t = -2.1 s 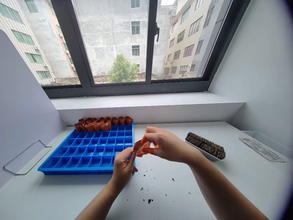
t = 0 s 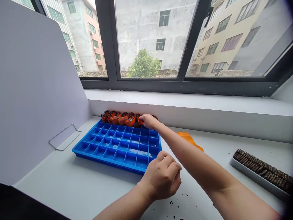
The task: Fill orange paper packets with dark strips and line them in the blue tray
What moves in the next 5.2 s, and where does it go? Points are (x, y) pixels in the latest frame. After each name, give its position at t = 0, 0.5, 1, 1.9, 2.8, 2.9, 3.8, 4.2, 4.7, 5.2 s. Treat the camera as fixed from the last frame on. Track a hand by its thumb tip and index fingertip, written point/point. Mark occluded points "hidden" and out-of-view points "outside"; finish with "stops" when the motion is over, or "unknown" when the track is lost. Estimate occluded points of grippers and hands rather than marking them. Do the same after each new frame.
orange paper packet: hidden hidden (194, 155) (201, 153) (194, 183) (194, 187) (192, 179) (189, 171) (186, 169) (182, 164)
left hand: (176, 170)/(179, 171) (176, 170)/(180, 171) (175, 168)/(180, 171) (174, 165)/(174, 153) (184, 178)/(190, 176) (186, 181)/(192, 175) (187, 176)/(191, 175) (187, 170)/(189, 173) (186, 169)/(184, 169) (183, 167)/(180, 160)
right hand: (137, 123)/(138, 120) (153, 125)/(155, 125) (196, 149)/(200, 151) (200, 156)/(203, 148) (191, 184)/(198, 183) (191, 186)/(200, 186) (216, 181)/(211, 167) (266, 167)/(266, 165) (259, 167)/(264, 168) (271, 165)/(273, 169)

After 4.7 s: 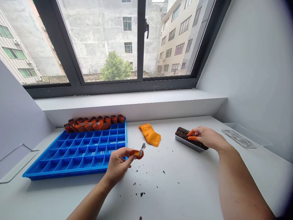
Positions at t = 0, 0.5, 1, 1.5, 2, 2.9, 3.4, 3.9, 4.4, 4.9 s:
orange paper packet: (140, 153) (137, 151) (137, 152) (140, 154) (143, 157) stops
dark strip: hidden hidden hidden hidden (184, 126) (153, 148) (154, 151) (153, 151) (151, 151) (145, 153)
left hand: (138, 154)/(139, 154) (136, 153)/(136, 148) (135, 153)/(135, 147) (136, 154)/(139, 149) (139, 156)/(142, 153) (140, 157)/(142, 153) (140, 158)/(142, 151) (140, 158)/(142, 150) (141, 158)/(142, 152) (140, 159)/(141, 157)
right hand: (187, 137)/(191, 137) (190, 134)/(193, 136) (191, 135)/(194, 136) (194, 134)/(196, 134) (190, 125)/(190, 126) (160, 145)/(162, 146) (160, 148)/(161, 149) (159, 148)/(161, 149) (155, 148)/(158, 151) (149, 153)/(151, 153)

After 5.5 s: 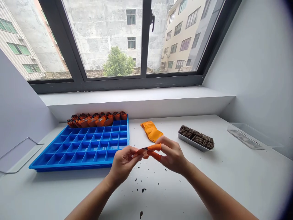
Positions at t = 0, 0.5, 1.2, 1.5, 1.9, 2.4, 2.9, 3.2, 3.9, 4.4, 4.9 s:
orange paper packet: (143, 153) (141, 153) (141, 152) (141, 154) (144, 144) (114, 119) (109, 121) (109, 121) hidden hidden hidden
left hand: (143, 155)/(142, 154) (142, 155)/(142, 153) (141, 154)/(140, 153) (143, 155)/(142, 155) (142, 155)/(141, 149) (133, 151)/(125, 134) (136, 155)/(133, 139) (136, 156)/(135, 142) (136, 155)/(137, 149) (135, 154)/(136, 149) (134, 152)/(135, 147)
right hand: (150, 150)/(150, 149) (148, 151)/(148, 149) (148, 151)/(148, 149) (148, 150)/(146, 151) (148, 146)/(147, 148) (118, 116)/(116, 118) (112, 121)/(110, 122) (110, 120)/(109, 117) (160, 132)/(159, 133) (157, 138)/(162, 135) (160, 135)/(160, 135)

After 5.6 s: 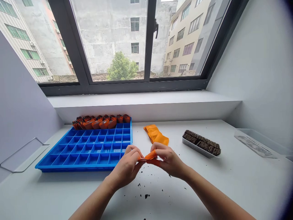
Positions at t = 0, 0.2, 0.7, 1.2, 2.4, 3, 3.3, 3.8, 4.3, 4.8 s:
orange paper packet: (146, 159) (147, 162) (150, 163) (147, 155) (149, 158) (149, 157) (143, 151) (139, 146) stops
dark strip: hidden hidden hidden hidden hidden (199, 139) (176, 129) (136, 130) (138, 135) (139, 139)
left hand: (143, 160)/(144, 164) (145, 164)/(147, 163) (147, 164)/(152, 163) (142, 155)/(148, 157) (142, 158)/(149, 157) (142, 158)/(149, 157) (141, 153)/(146, 157) (136, 149)/(140, 146) (135, 149)/(140, 149) (136, 150)/(139, 150)
right hand: (148, 161)/(148, 160) (148, 163)/(150, 163) (146, 167)/(153, 163) (194, 138)/(196, 138) unknown

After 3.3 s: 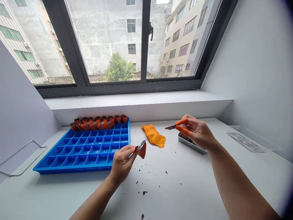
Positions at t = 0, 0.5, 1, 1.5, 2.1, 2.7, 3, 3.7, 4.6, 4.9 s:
orange paper packet: (141, 150) (136, 145) (136, 145) (136, 146) (134, 146) (133, 144) (132, 142) (130, 144) (127, 134) (112, 125)
dark strip: (171, 127) (132, 129) (135, 134) (135, 138) (133, 141) (134, 140) hidden hidden hidden hidden
left hand: (138, 152)/(143, 155) (133, 148)/(137, 145) (132, 148)/(137, 148) (133, 148)/(136, 149) (132, 147)/(133, 147) (130, 146)/(132, 144) (127, 144)/(131, 145) (124, 143)/(128, 142) (127, 143)/(123, 138) (125, 145)/(113, 136)
right hand: (177, 127)/(175, 126) (137, 128)/(136, 126) (138, 132)/(137, 131) (139, 136)/(139, 133) (134, 144)/(133, 139) (135, 142)/(135, 142) (136, 138)/(136, 140) (136, 139)/(133, 140) (132, 130)/(131, 132) (118, 122)/(117, 122)

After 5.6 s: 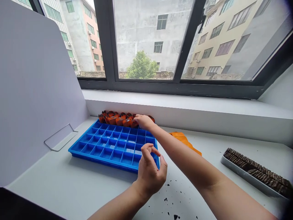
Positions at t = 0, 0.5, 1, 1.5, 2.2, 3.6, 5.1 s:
orange paper packet: hidden hidden (196, 156) (191, 154) (195, 156) (192, 180) (186, 171)
left hand: (161, 157)/(154, 146) (161, 159)/(162, 156) (162, 159)/(164, 161) (162, 157)/(163, 159) (164, 157)/(164, 159) (183, 175)/(193, 177) (176, 167)/(187, 167)
right hand: (135, 125)/(135, 120) (143, 123)/(143, 121) (191, 135)/(194, 141) (192, 153)/(196, 150) (199, 153)/(200, 155) (190, 179)/(198, 175) (250, 165)/(250, 165)

